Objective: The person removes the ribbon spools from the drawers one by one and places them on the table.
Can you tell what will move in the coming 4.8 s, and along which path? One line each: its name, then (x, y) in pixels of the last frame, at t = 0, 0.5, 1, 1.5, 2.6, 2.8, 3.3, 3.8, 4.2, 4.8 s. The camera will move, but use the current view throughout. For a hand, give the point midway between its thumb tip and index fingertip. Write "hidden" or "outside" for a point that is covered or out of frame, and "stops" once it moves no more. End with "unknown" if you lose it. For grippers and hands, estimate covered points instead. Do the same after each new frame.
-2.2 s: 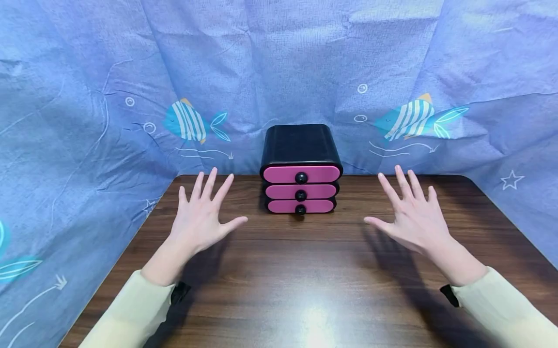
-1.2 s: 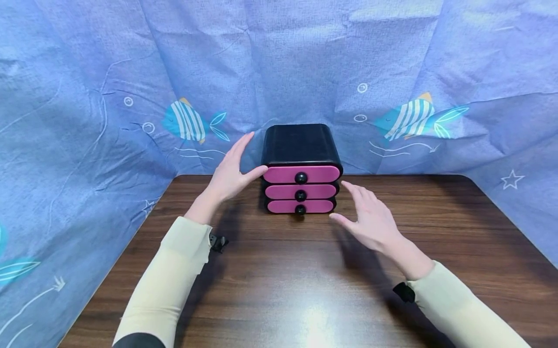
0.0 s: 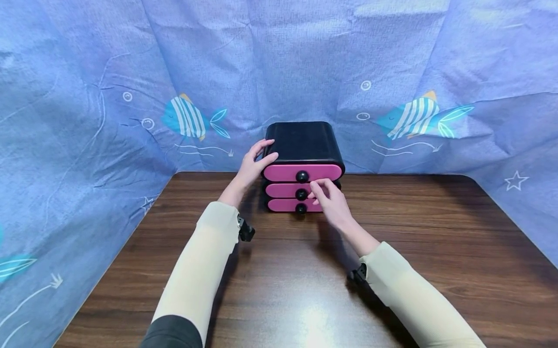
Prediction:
pink top drawer with black knob: (303, 173) (303, 173) (302, 172) (302, 176) (303, 195) (304, 196) (304, 201) (304, 203) (304, 204) (303, 208)
right hand: (311, 185) (302, 181) (299, 179) (299, 182) (300, 204) (300, 205) (300, 211) (299, 212) (298, 214) (303, 220)

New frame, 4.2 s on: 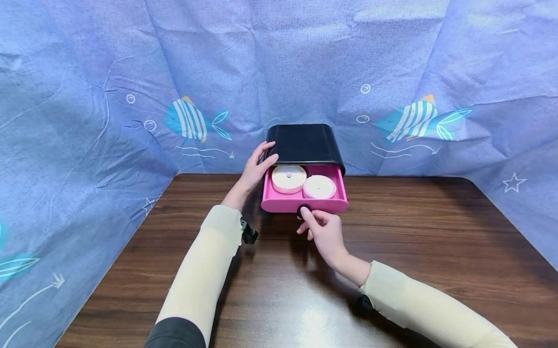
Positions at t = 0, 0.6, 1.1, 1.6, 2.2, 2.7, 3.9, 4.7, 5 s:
right hand: (299, 215) (303, 220) (330, 213) (341, 180) (333, 176) (323, 186) (318, 190) (319, 188) (321, 185)

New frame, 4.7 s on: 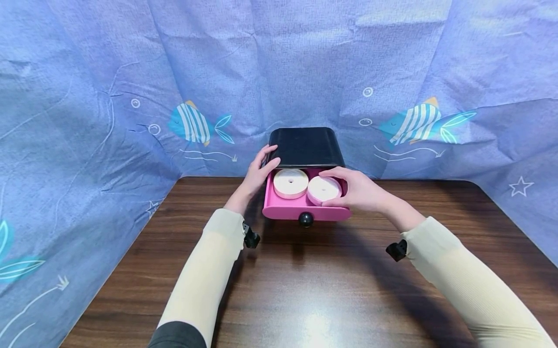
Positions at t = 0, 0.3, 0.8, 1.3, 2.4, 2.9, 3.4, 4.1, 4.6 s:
pink ribbon spool: (324, 190) (327, 187) (344, 177) (369, 183) (373, 206) (375, 209) stops
right hand: (321, 191) (323, 188) (343, 178) (369, 183) (374, 205) (374, 209) (374, 211) (374, 194) (353, 177)

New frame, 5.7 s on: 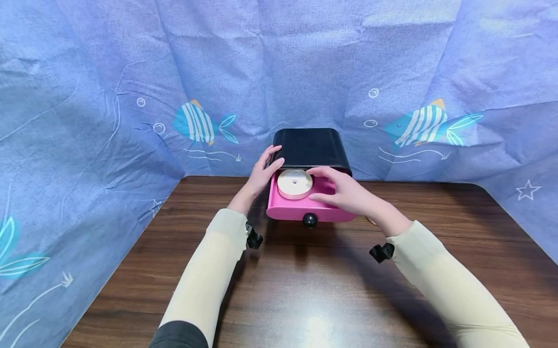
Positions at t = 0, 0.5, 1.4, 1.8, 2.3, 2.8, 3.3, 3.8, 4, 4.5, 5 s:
cream ribbon spool: (295, 184) (295, 184) (295, 194) (295, 194) (296, 194) (297, 191) (308, 183) (326, 178) (341, 175) (374, 173) (399, 180)
right hand: (309, 187) (305, 187) (299, 194) (296, 194) (298, 195) (299, 191) (311, 185) (331, 180) (346, 177) (380, 175) (405, 182)

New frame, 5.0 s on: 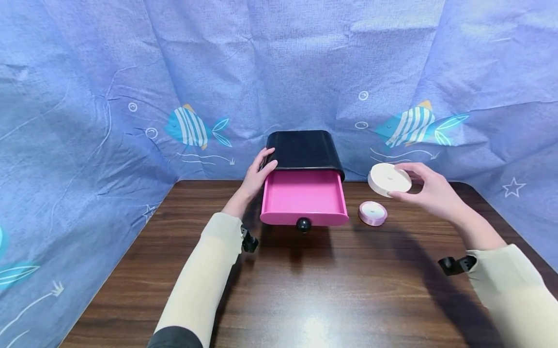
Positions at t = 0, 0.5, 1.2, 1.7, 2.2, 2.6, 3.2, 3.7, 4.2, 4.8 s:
cream ribbon spool: (389, 180) (405, 187) (411, 206) (408, 212) stops
right hand: (395, 181) (410, 189) (416, 207) (413, 212) (412, 216) (412, 216) (402, 210) (364, 231) (320, 249) (301, 239)

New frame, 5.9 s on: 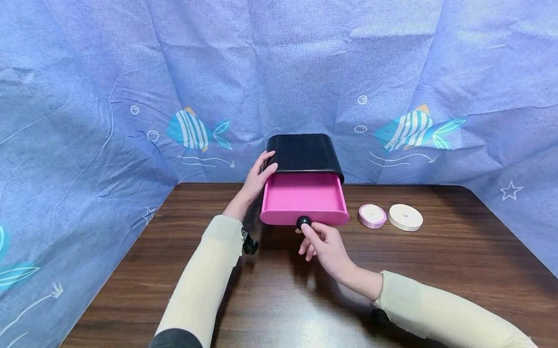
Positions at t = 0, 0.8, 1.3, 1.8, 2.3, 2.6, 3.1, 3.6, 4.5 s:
pink top drawer with black knob: (304, 217) (304, 205) (303, 195) (303, 186) stops
right hand: (300, 230) (300, 216) (300, 204) (298, 194) (299, 191) (299, 191) (305, 211) (299, 213) (298, 212)

